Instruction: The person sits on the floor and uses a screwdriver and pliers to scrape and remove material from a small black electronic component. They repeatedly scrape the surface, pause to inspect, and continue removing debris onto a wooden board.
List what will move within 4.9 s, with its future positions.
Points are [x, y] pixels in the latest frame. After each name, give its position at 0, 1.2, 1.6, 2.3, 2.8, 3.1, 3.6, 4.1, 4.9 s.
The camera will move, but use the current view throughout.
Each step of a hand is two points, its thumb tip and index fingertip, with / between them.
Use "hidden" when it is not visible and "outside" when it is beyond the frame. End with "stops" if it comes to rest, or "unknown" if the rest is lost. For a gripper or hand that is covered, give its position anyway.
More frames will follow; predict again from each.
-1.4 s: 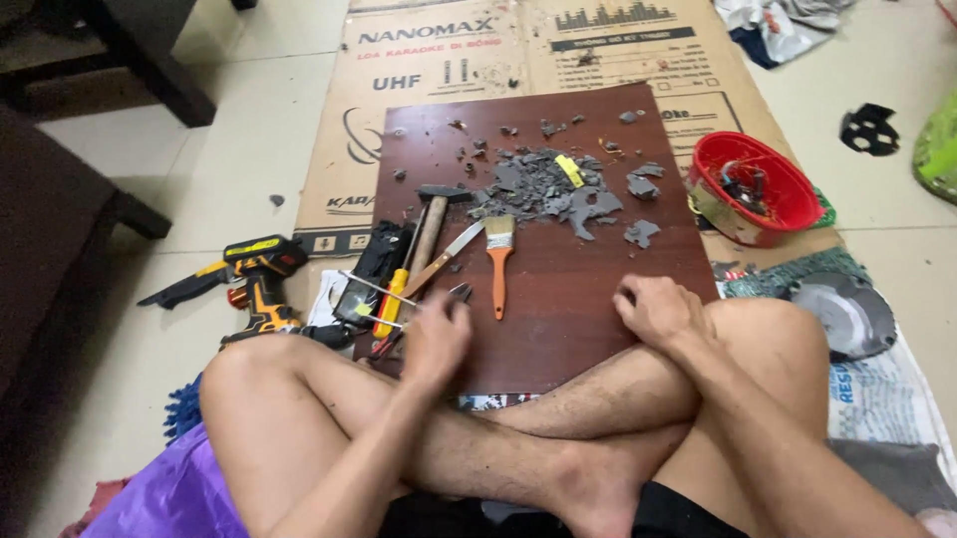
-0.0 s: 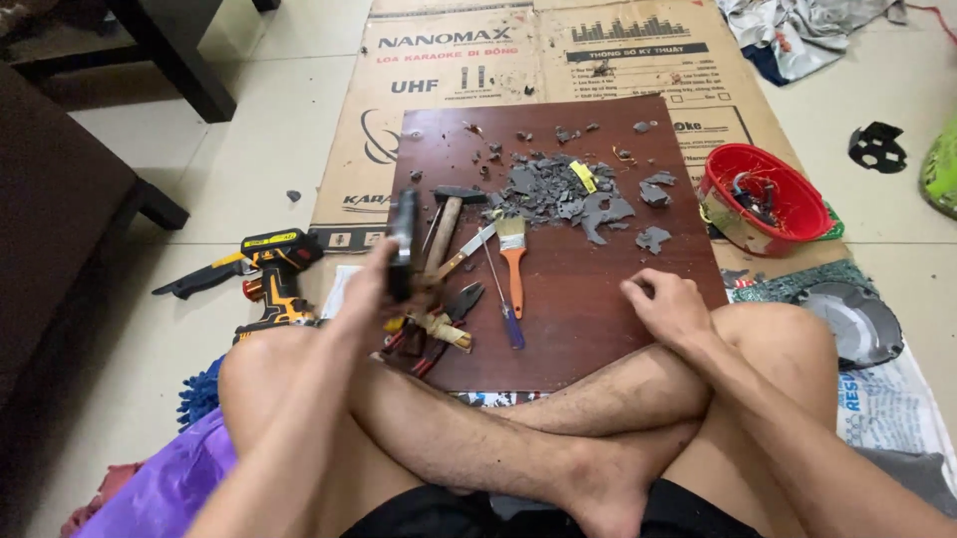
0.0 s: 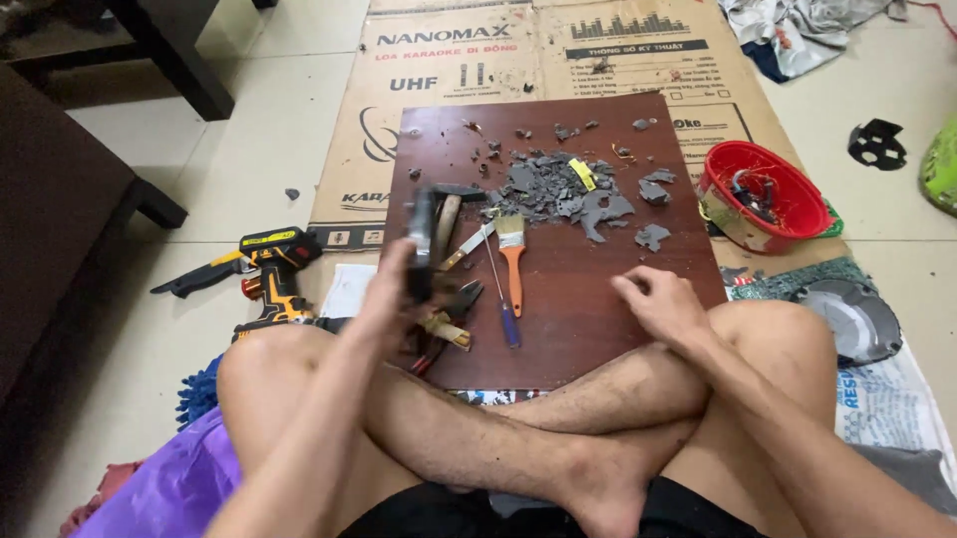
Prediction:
black electronic component: [422, 248] [582, 282] [583, 295] [588, 298] [576, 295] [583, 283] [584, 285] [582, 288] [583, 293]
blue-handled screwdriver: [502, 299] [490, 285] [518, 315] [539, 327] [553, 335] [534, 302] [514, 293] [518, 303] [547, 309]
left hand: [421, 240]/[414, 269] [496, 304]/[489, 288] [510, 323]/[520, 322] [552, 313]/[545, 304] [547, 341]/[543, 335] [525, 308]/[532, 308] [501, 304]/[516, 301] [508, 309]/[520, 311] [552, 292]/[554, 304]
right hand: [614, 284]/[614, 290] [604, 325]/[615, 276] [603, 321]/[611, 273] stops

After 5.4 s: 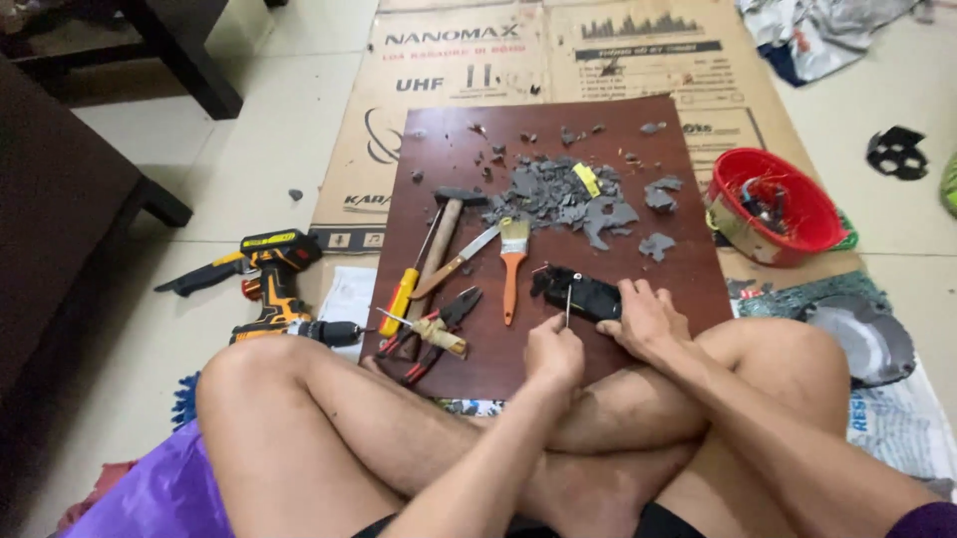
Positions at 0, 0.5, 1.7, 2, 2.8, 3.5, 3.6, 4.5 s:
black electronic component: [586, 296] [588, 291] [586, 293] [588, 291] [593, 276] [578, 280] [580, 277] [599, 278]
blue-handled screwdriver: [567, 323] [533, 277] [565, 315] [516, 294] [542, 306] [547, 307] [554, 301] [528, 323]
left hand: [564, 329]/[568, 319] [527, 293]/[533, 279] [561, 323]/[555, 306] [512, 294]/[511, 285] [535, 317]/[546, 304] [544, 315]/[544, 304] [552, 308]/[561, 304] [531, 338]/[533, 321]
right hand: [605, 324]/[622, 291] [605, 322]/[628, 289] [593, 324]/[624, 301] [595, 321]/[628, 293] [609, 290]/[632, 279] [577, 312]/[610, 288] [578, 313]/[611, 287] [615, 312]/[635, 278]

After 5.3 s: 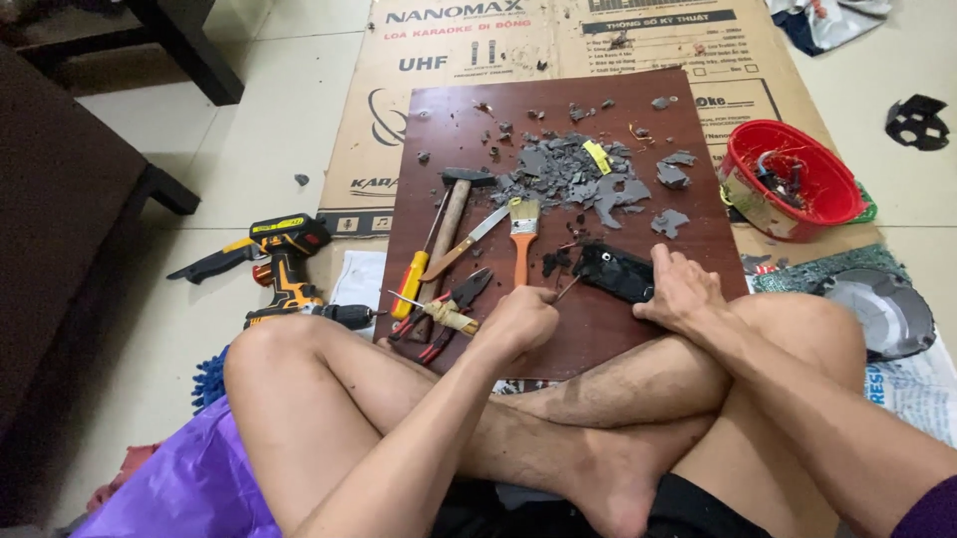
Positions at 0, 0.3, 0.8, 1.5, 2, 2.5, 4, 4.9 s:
blue-handled screwdriver: [555, 297] [566, 281] [553, 300] [583, 303] [577, 297] [557, 294] [573, 293] [578, 294]
left hand: [545, 311]/[560, 299] [556, 302]/[556, 305] [552, 305]/[554, 295] [569, 319]/[569, 322] [555, 329]/[571, 299] [539, 308]/[564, 284] [561, 326]/[570, 306] [563, 316]/[562, 325]
right hand: [633, 309]/[660, 266] [629, 312]/[656, 270] [627, 309]/[654, 274] [629, 309]/[655, 274] [626, 299]/[653, 261] [629, 295]/[652, 265] [626, 307]/[651, 269] [620, 321]/[635, 272]

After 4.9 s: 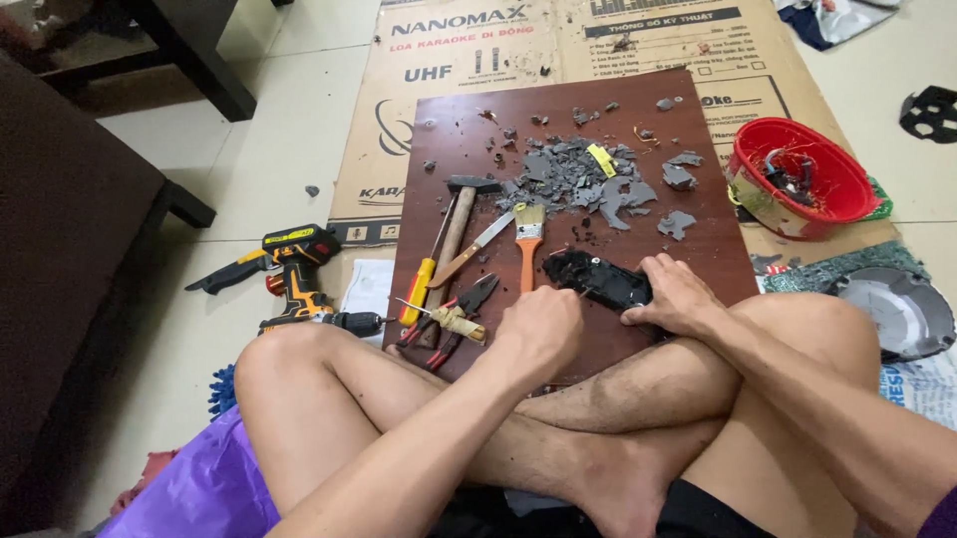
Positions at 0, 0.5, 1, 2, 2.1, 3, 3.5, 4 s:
blue-handled screwdriver: [577, 296] [576, 301] [544, 346] [572, 314] [575, 310] [581, 329] [604, 331] [587, 314]
left hand: [562, 318]/[562, 328] [570, 317]/[571, 304] [531, 383]/[542, 347] [566, 314]/[569, 323] [571, 348]/[573, 343] [579, 362]/[587, 339] [608, 346]/[611, 327] [571, 350]/[584, 317]
right hand: [624, 322]/[639, 273] [624, 314]/[646, 274] [635, 319]/[620, 267] [620, 313]/[628, 267] [617, 311]/[628, 266] [604, 312]/[648, 291] [604, 317]/[642, 295] [606, 310]/[651, 295]

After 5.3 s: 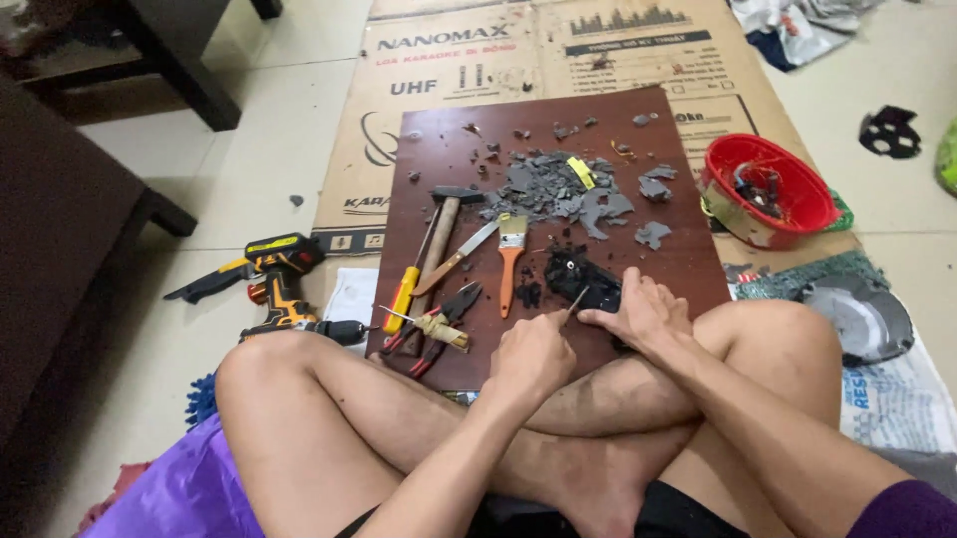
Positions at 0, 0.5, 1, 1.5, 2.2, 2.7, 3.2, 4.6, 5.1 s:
black electronic component: [588, 282] [585, 285] [608, 274] [583, 297] [585, 282] [585, 284] stops
blue-handled screwdriver: [567, 312] [568, 298] [599, 281] [584, 291] [559, 308] [553, 305] [550, 298] [525, 292] [534, 282]
left hand: [555, 339]/[569, 319] [565, 322]/[567, 327] [607, 308]/[585, 311] [571, 266]/[576, 247] [549, 345]/[558, 322] [549, 337]/[552, 315] [541, 330]/[547, 319] [514, 303]/[528, 292] [524, 295]/[535, 285]
right hand: [581, 311]/[630, 293] [593, 314]/[625, 297] [608, 307]/[645, 296] [569, 327]/[599, 298] [588, 313]/[620, 300] [587, 312]/[617, 298] [591, 315]/[618, 301] stops

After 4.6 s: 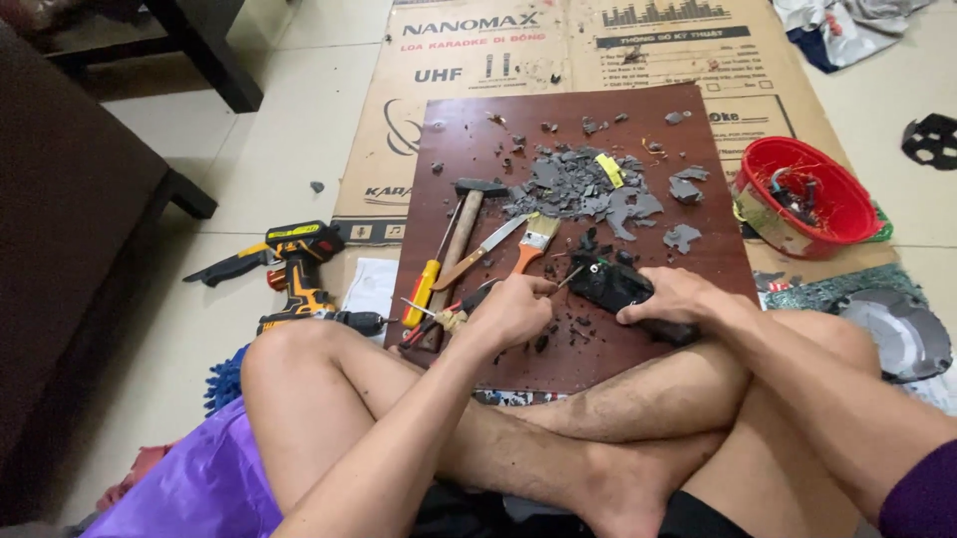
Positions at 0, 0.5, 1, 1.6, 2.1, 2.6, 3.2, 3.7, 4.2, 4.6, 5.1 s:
black electronic component: [616, 290] [616, 288] [617, 282] [630, 280] [630, 279] [618, 283] [617, 294] [623, 293] [635, 287] stops
blue-handled screwdriver: [552, 290] [563, 280] hidden hidden hidden [559, 282] [548, 283] [570, 292] [585, 292] [596, 292] [582, 291]
left hand: [541, 301]/[554, 290] [553, 293]/[564, 283] [578, 272]/[577, 284] [594, 266]/[601, 282] [590, 257]/[597, 265] [549, 294]/[560, 285] [534, 289]/[550, 284] [553, 302]/[565, 293] [591, 279]/[585, 283] [593, 299]/[595, 287] [602, 268]/[613, 256]
right hand: [618, 322]/[636, 302] [619, 321]/[638, 300] [619, 318]/[646, 296] [618, 311]/[652, 300] [613, 307]/[648, 303] [627, 316]/[649, 293] [637, 325]/[658, 298] [637, 328]/[658, 301] [636, 323]/[657, 301] [634, 320]/[655, 301] [627, 323]/[657, 299]

